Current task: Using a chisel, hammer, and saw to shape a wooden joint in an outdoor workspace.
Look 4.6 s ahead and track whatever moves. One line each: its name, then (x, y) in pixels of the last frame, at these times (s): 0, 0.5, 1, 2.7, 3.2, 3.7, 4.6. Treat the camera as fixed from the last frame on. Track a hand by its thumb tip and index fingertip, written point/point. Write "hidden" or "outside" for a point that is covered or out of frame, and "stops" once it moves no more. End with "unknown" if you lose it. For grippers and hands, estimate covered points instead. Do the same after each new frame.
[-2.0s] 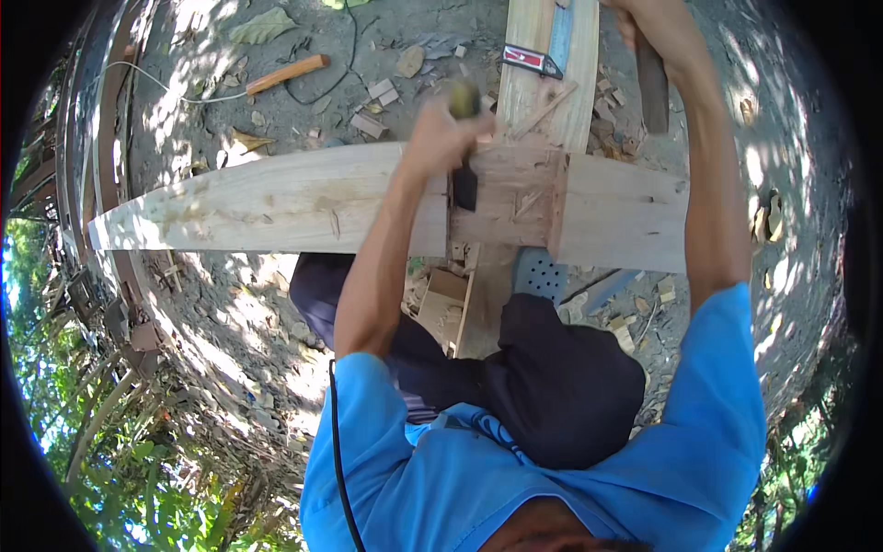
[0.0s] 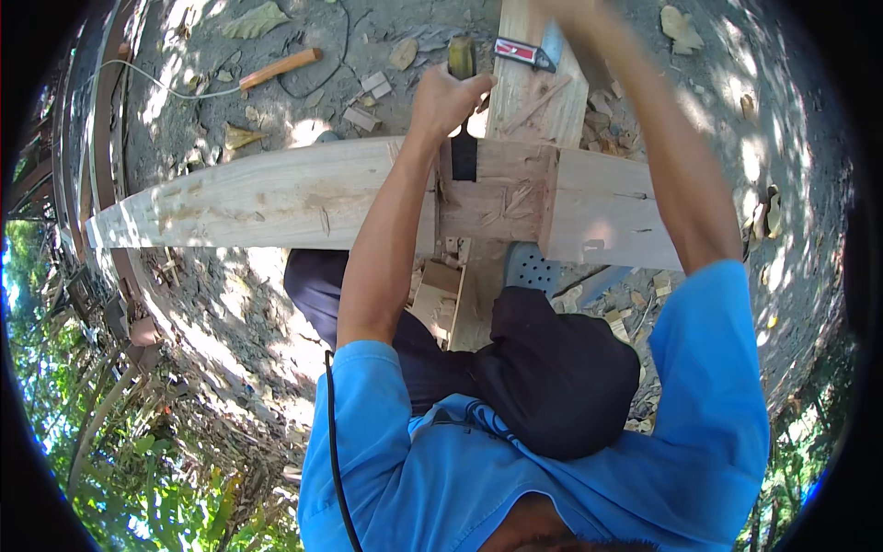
wide chisel with olive-yellow handle: (462, 113) (477, 113) (474, 114) (506, 110) (501, 114) (502, 114) (557, 107)
hammer with dark wooden handle: (589, 55) hidden hidden (602, 36) (555, 56) (537, 54) (763, 156)
left hand: (495, 82)/(479, 95) (499, 88)/(485, 102) (497, 87)/(481, 104) (532, 80)/(519, 80) (528, 85)/(520, 82) (528, 88)/(518, 85) (587, 80)/(568, 77)

